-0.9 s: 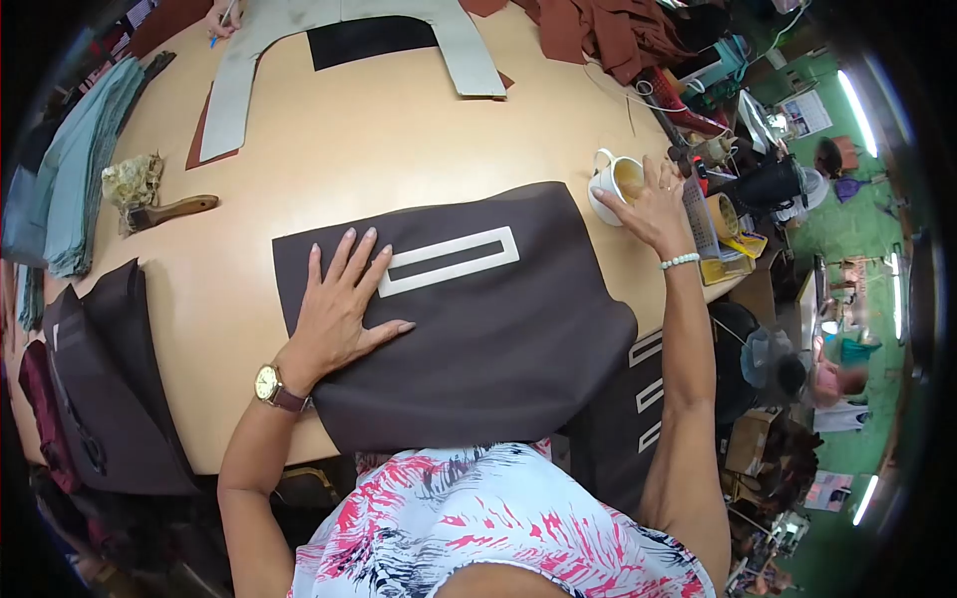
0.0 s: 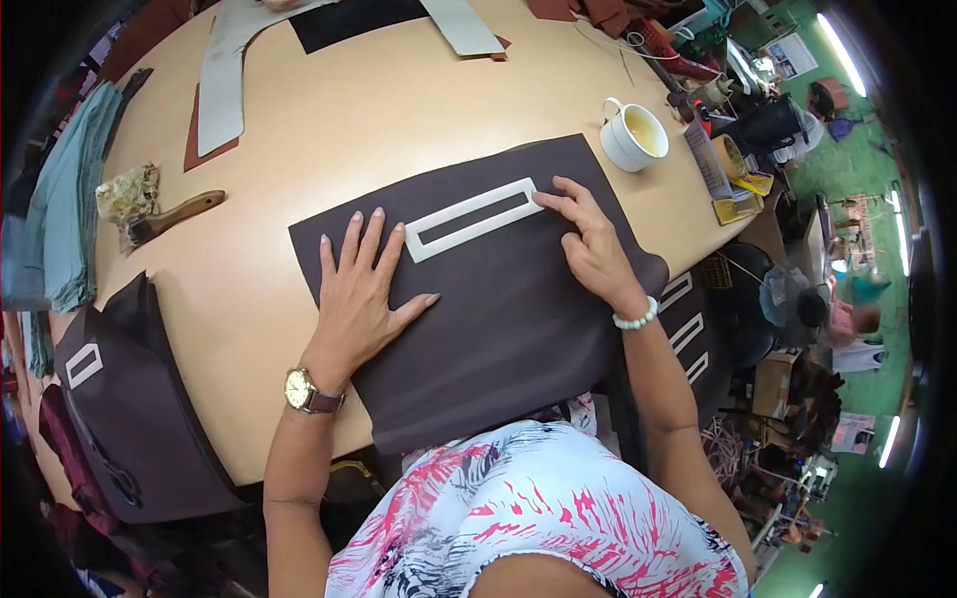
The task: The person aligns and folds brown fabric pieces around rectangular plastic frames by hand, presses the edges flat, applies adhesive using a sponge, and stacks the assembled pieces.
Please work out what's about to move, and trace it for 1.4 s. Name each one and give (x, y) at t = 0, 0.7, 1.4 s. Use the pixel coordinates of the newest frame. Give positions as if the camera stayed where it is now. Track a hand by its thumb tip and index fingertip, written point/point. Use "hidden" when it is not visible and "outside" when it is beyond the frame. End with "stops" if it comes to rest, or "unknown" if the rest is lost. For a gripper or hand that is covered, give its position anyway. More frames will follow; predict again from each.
right hand: (576, 238)/(542, 200) (537, 226)/(540, 186) (548, 224)/(518, 180)

